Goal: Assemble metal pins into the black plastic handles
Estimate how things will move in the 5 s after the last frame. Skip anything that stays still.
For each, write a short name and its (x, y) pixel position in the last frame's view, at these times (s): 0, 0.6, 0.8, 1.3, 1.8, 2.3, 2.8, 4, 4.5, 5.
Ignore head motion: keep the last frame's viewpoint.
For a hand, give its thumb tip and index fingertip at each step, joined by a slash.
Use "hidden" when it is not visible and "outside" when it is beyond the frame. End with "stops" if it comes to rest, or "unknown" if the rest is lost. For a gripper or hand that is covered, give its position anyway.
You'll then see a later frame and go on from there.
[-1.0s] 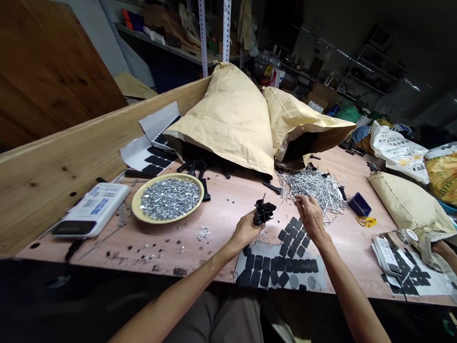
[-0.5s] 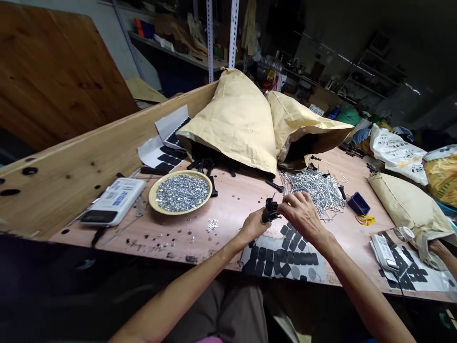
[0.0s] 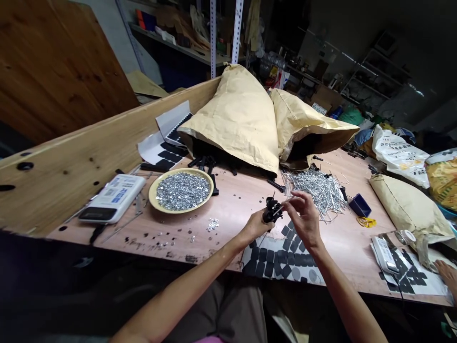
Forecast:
bunch of black plastic handles: (272, 211) (270, 209) (271, 207) (284, 207) (277, 203) (277, 202) (282, 207) (268, 204) stops
thin metal pin: (283, 203) (273, 197) hidden hidden hidden hidden hidden hidden hidden hidden
black plastic handle with pin: hidden hidden hidden hidden hidden hidden hidden (243, 192) (212, 237) (171, 296)
left hand: (271, 225)/(276, 218) (274, 223)/(276, 218) (277, 220)/(279, 214) (286, 218)/(282, 222) (277, 197)/(277, 199) (279, 202)/(276, 198) (284, 200)/(282, 192) (253, 182)/(257, 190) (230, 257)/(239, 249) (203, 241)/(207, 238)
right hand: (284, 205)/(290, 193) (278, 206)/(275, 201) (283, 208)/(286, 201) (284, 207)/(280, 205) (275, 203)/(275, 196) (269, 201)/(268, 198) (277, 204)/(278, 196) (248, 213)/(242, 216) (234, 245)/(235, 251) (218, 221)/(215, 225)

